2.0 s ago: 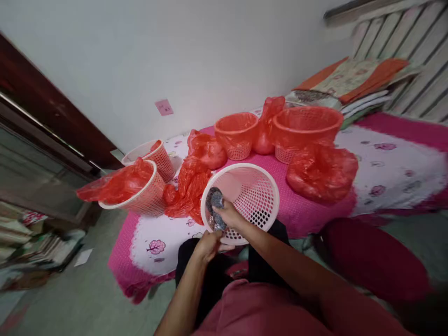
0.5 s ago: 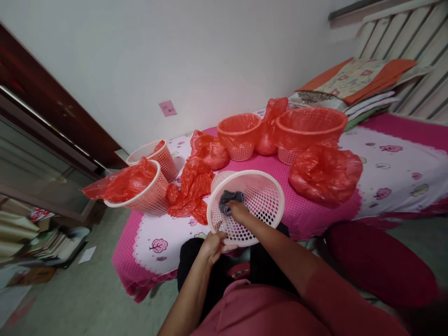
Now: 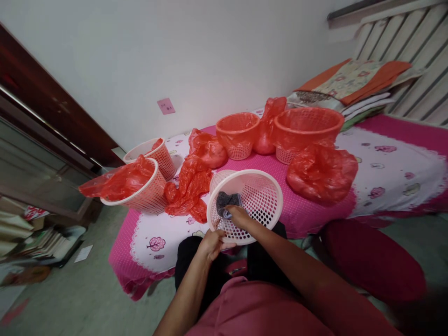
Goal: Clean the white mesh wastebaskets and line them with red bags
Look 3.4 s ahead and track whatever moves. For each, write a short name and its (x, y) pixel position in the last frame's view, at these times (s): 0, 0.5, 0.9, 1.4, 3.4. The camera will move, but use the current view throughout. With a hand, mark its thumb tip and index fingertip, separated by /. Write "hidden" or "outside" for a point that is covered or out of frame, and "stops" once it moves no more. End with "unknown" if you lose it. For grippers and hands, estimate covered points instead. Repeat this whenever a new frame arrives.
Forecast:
white mesh wastebasket: (244, 205) (239, 199) (238, 197) (234, 193) (244, 202)
gray cleaning cloth: (227, 203) (229, 212) (231, 220) (234, 220) hidden
left hand: (228, 235)/(226, 220) (225, 230)/(224, 223) (224, 227)/(223, 222) (217, 210)/(218, 215) (231, 231)/(231, 226)

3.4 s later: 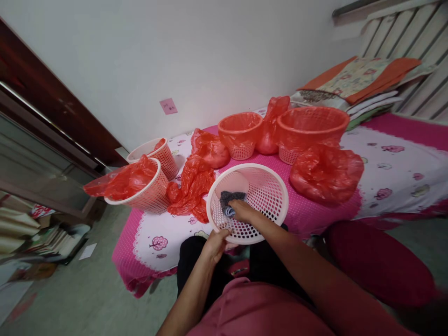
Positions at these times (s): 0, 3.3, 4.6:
left hand: (234, 231)/(233, 226) (227, 214)/(242, 219) (226, 218)/(236, 223)

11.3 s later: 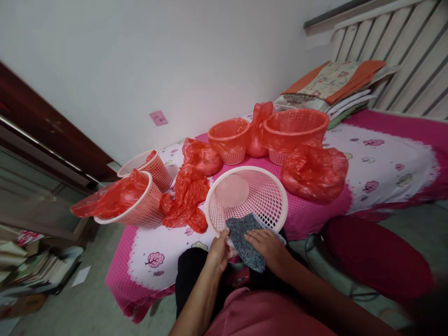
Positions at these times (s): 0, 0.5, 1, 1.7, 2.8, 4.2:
white mesh wastebasket: (246, 203) (245, 196) (241, 202) (247, 206) (252, 204) (238, 199)
gray cleaning cloth: (246, 239) (241, 234) (260, 211) (235, 189) (242, 227) (235, 236)
left hand: (232, 228)/(235, 231) (229, 222)/(233, 225) (238, 232)/(236, 227) (242, 241)/(240, 228) (243, 239)/(245, 236) (230, 225)/(239, 225)
right hand: (257, 244)/(243, 238) (250, 241)/(236, 232) (263, 215)/(261, 209) (241, 202)/(233, 193) (247, 243)/(242, 240) (240, 242)/(231, 238)

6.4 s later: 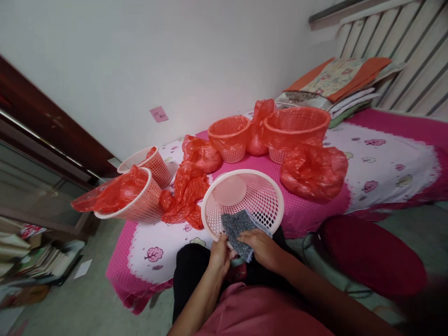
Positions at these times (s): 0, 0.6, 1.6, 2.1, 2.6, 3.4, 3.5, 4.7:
gray cleaning cloth: (240, 232) (254, 231) (336, 169) (220, 175) (235, 174) stops
left hand: (230, 232)/(231, 233) (227, 230)/(229, 228) (225, 225)/(227, 224) (228, 226)/(229, 226) (230, 233)/(229, 231) (233, 238)/(231, 233) stops
right hand: (251, 244)/(236, 241) (267, 241)/(257, 241) (328, 168)/(338, 164) (217, 195)/(210, 174) (216, 184)/(212, 181) (210, 208)/(209, 189) (208, 198)/(209, 188) (232, 179)/(230, 172)

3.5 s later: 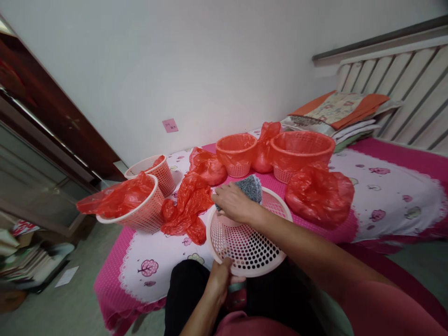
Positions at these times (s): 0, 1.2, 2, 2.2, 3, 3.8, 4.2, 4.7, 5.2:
white mesh wastebasket: (249, 231) (249, 229) (250, 230) (249, 230) (244, 239) (245, 240) (245, 238) (242, 234) (236, 229)
gray cleaning cloth: (244, 191) (241, 190) (256, 191) (256, 191) (240, 201) (244, 202) (246, 200) (261, 205) (271, 228)
left hand: (235, 259)/(234, 253) (233, 259)/(234, 253) (232, 259)/(234, 254) (233, 259)/(234, 253) (215, 220)/(219, 205) (218, 222)/(222, 206) (216, 218)/(220, 202) (212, 215)/(213, 202) (208, 215)/(209, 207)
right hand: (214, 211)/(215, 201) (239, 194)/(238, 187) (248, 198)/(255, 190) (249, 198)/(256, 190) (238, 208)/(240, 202) (240, 205)/(237, 205) (249, 204)/(248, 203) (257, 208)/(265, 205) (266, 222)/(270, 218)

